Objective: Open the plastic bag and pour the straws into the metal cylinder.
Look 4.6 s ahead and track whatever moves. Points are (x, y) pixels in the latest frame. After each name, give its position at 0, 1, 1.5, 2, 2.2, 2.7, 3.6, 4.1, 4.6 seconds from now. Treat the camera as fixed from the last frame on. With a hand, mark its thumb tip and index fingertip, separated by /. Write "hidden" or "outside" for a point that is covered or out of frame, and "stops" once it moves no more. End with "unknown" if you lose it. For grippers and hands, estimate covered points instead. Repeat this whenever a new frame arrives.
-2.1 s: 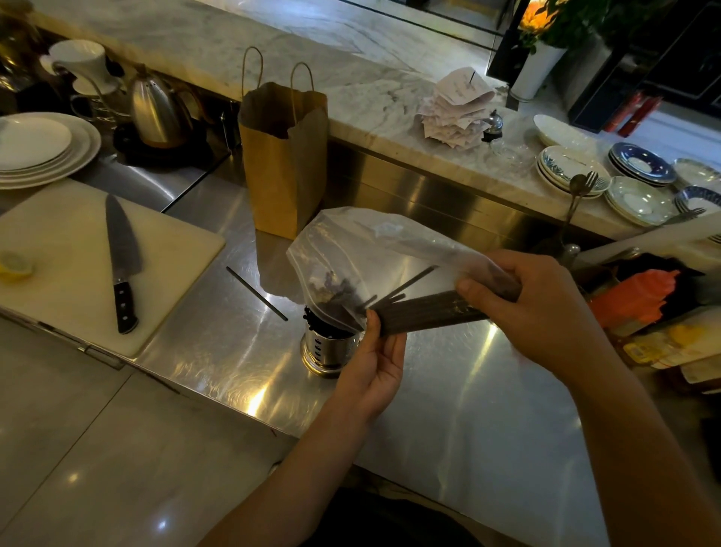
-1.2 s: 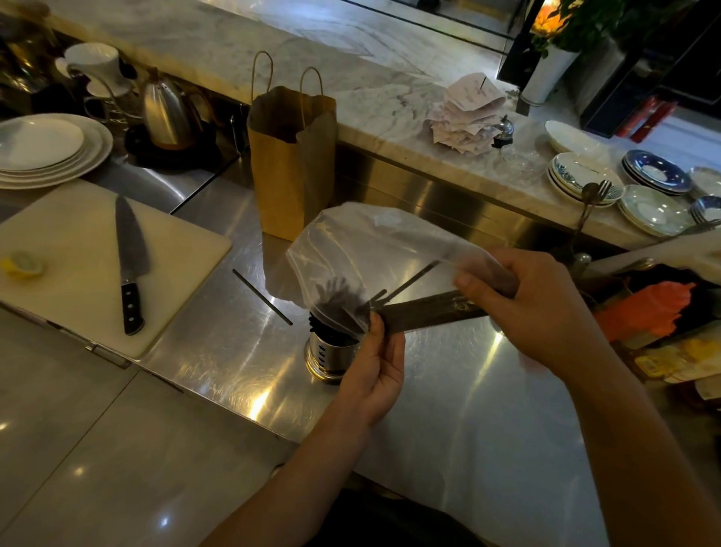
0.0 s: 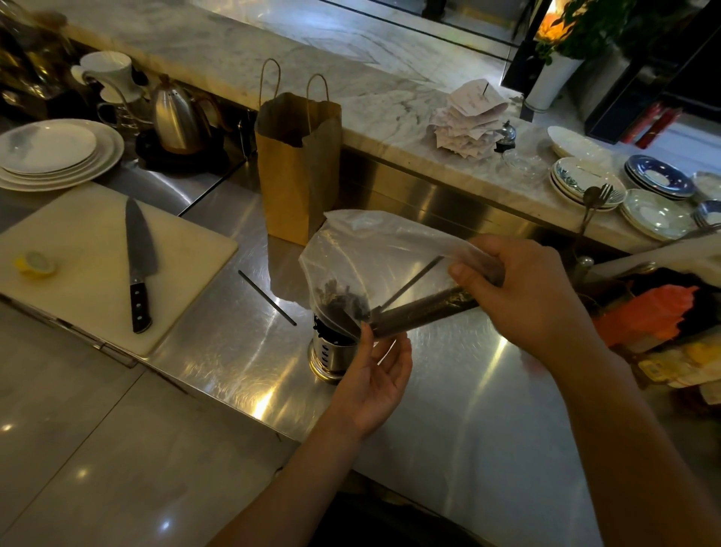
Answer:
clear plastic bag: (392, 268) (369, 273) (369, 260) (364, 258) (360, 262) (357, 252) (351, 236) (352, 229) (353, 237)
large bundle of black straws: (426, 309) (415, 305) (415, 294) (411, 287) (407, 290) (410, 279) (407, 267) stops
left hand: (373, 324)/(404, 329) (299, 308)/(298, 298) (326, 304)/(333, 296) (345, 302)/(351, 298) (348, 303)/(354, 297) (354, 305)/(358, 297) (316, 295)/(326, 283) (313, 296)/(315, 280) (297, 282)/(313, 282)
right hand: (454, 261)/(451, 257) (432, 254)/(416, 241) (442, 232)/(424, 218) (439, 220)/(420, 207) (434, 217)/(413, 204) (434, 201)/(417, 194) (426, 189)/(410, 179) (422, 192)/(402, 182) (409, 198)/(395, 190)

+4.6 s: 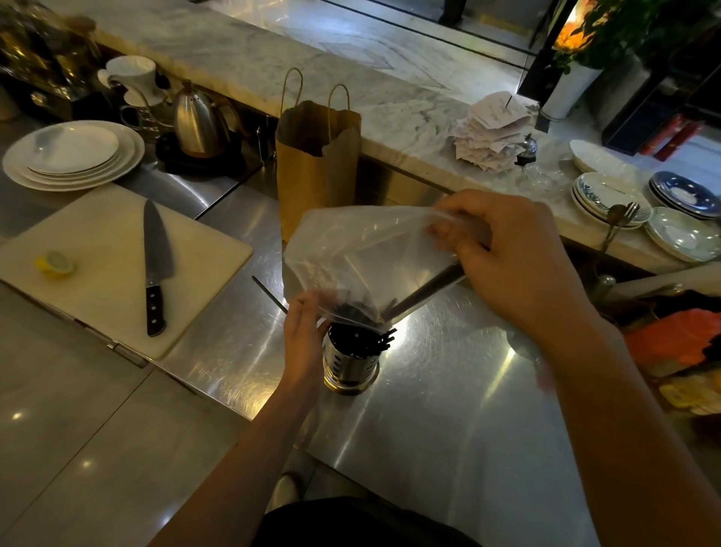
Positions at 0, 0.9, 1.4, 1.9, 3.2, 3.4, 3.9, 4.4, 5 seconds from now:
clear plastic bag: (377, 257) (388, 263) (385, 277) (394, 270) (396, 265) (393, 263) (404, 261) (401, 259) (406, 254)
large bundle of black straws: (428, 291) (425, 290) (408, 293) (414, 291) (361, 330) stops
left hand: (314, 295)/(330, 295) (317, 298)/(330, 301) (325, 307)/(339, 309) (319, 305)/(340, 309) (323, 304)/(334, 306) stops
right hand: (438, 220)/(423, 210) (435, 290)/(437, 282) (432, 289)/(434, 279) (423, 288)/(437, 289) (436, 272)/(436, 266) (418, 271)/(424, 257) (431, 256)/(427, 249) (426, 258)/(427, 252) (443, 226)/(452, 211)

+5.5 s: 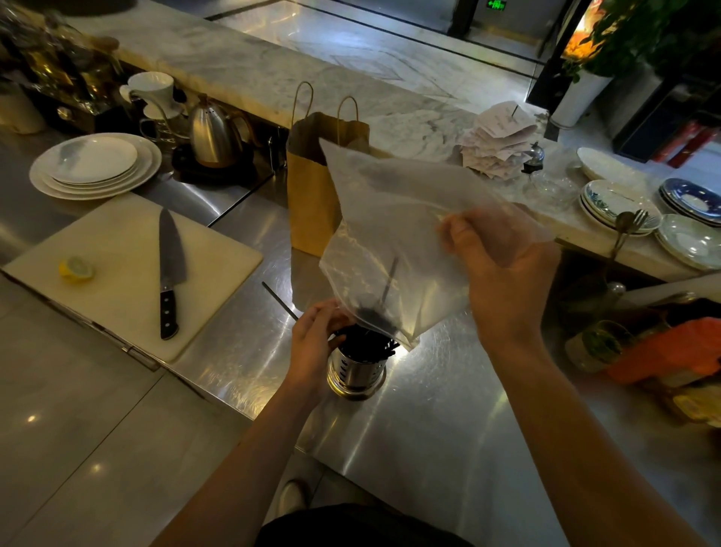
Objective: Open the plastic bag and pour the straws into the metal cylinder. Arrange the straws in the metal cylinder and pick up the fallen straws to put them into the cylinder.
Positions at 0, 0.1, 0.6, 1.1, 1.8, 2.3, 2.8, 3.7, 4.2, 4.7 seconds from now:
clear plastic bag: (417, 237) (421, 233) (448, 234) (491, 244) (528, 260) (477, 330) (446, 363) (452, 350) stops
single black straw: (282, 302) (282, 302) (282, 302) (282, 302) (282, 302) (282, 302) (282, 302) (288, 307) (294, 314) (288, 330)
left hand: (333, 308)/(345, 306) (334, 309)/(345, 305) (370, 310)/(363, 297) (402, 312)/(397, 305) (395, 308)/(395, 301) (372, 317)/(369, 302) (365, 347)/(346, 314) (314, 311)/(307, 304) (299, 309)/(276, 304) (296, 333)/(282, 322)
right hand: (458, 214)/(464, 207) (462, 213)/(466, 210) (500, 219)/(499, 214) (544, 232)/(546, 221) (579, 270)/(580, 263) (499, 367)/(504, 353) (492, 367)/(480, 376) (453, 389)/(451, 398) (430, 392)/(431, 395) (429, 386)/(431, 390)

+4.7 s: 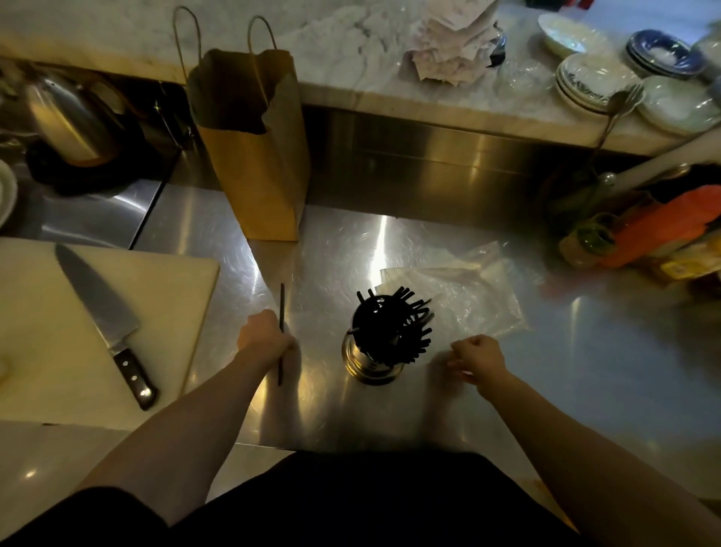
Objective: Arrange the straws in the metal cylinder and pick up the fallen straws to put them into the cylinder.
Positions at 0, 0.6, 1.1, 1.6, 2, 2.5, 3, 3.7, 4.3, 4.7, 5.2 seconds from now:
single black straw: (282, 334) (295, 272) (362, 329) hidden hidden hidden hidden hidden hidden hidden hidden
left hand: (297, 340)/(276, 335) (337, 283)/(333, 272) (387, 336)/(391, 315) (394, 322)/(386, 275) (412, 375)/(357, 285) (398, 370)/(369, 296) (388, 348)/(384, 308) (387, 328)/(381, 319) (383, 327)/(389, 280) (382, 325)/(384, 276) (386, 324)/(372, 263)
right hand: (456, 345)/(459, 348) (462, 311)/(462, 312) (456, 319)/(455, 313) (434, 314)/(437, 293) (412, 334)/(422, 285) (401, 376)/(417, 288) (393, 344)/(393, 288) (397, 318)/(384, 303) (395, 331)/(392, 296) (401, 326)/(397, 297) (403, 323)/(392, 304)

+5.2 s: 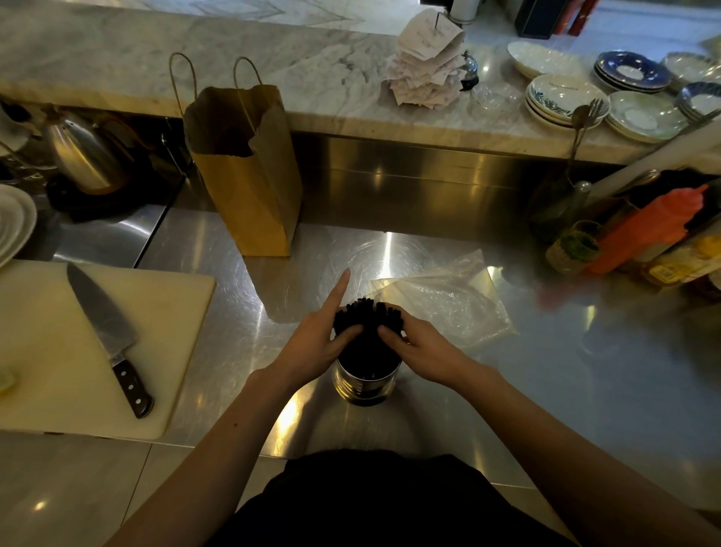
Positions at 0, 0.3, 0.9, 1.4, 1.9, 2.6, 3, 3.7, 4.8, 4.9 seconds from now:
small bunch of black straws: hidden hidden hidden hidden (422, 303) (382, 281) (357, 302) (335, 321) hidden hidden
left hand: (363, 326)/(348, 269) (359, 329)/(366, 310) (354, 321)/(349, 301) (360, 323)/(355, 302) (358, 319)/(346, 284) (373, 283)/(338, 252) (346, 279)/(344, 248) (351, 322)/(369, 308) (343, 316)/(351, 298) (344, 316)/(352, 297)
right hand: (380, 325)/(372, 309) (382, 330)/(372, 317) (394, 317)/(395, 310) (387, 312)/(384, 305) (444, 273)/(439, 267) (449, 300)/(446, 293) (418, 320)/(416, 312) (399, 306)/(394, 288) (392, 292)/(385, 284) (390, 298)/(384, 292)

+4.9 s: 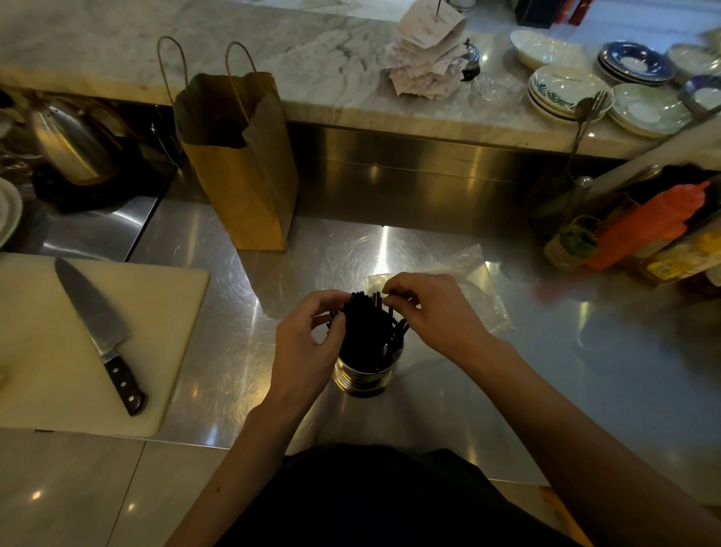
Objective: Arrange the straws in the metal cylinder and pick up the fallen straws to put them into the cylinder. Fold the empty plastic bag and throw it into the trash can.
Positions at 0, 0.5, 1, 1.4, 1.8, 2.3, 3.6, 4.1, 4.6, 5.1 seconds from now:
clear plastic bag: (462, 288) (462, 288) (462, 288) (462, 288) (462, 288) (462, 288) (462, 288) (462, 288) (462, 288) (486, 339)
large bundle of black straws: (365, 327) (362, 327) (364, 324) (366, 324) (367, 323) (367, 323) (385, 323) stops
small bunch of black straws: hidden hidden hidden hidden (398, 326) (425, 265) (350, 303) hidden hidden hidden
left hand: (342, 314)/(350, 295) (336, 316)/(346, 298) (335, 317)/(346, 298) (335, 319)/(346, 301) (335, 317)/(347, 299) (341, 305)/(345, 285) (373, 293)/(387, 291) (376, 303)/(375, 283) (377, 315)/(361, 284) (396, 346)/(398, 318)
right hand: (388, 295)/(382, 290) (362, 307)/(359, 288) (375, 298)/(373, 287) (380, 297)/(379, 286) (392, 296)/(394, 293) (466, 231)/(470, 218) (438, 308)/(436, 307) (463, 314)/(458, 314) (434, 284)/(430, 257) (444, 296)/(439, 295)

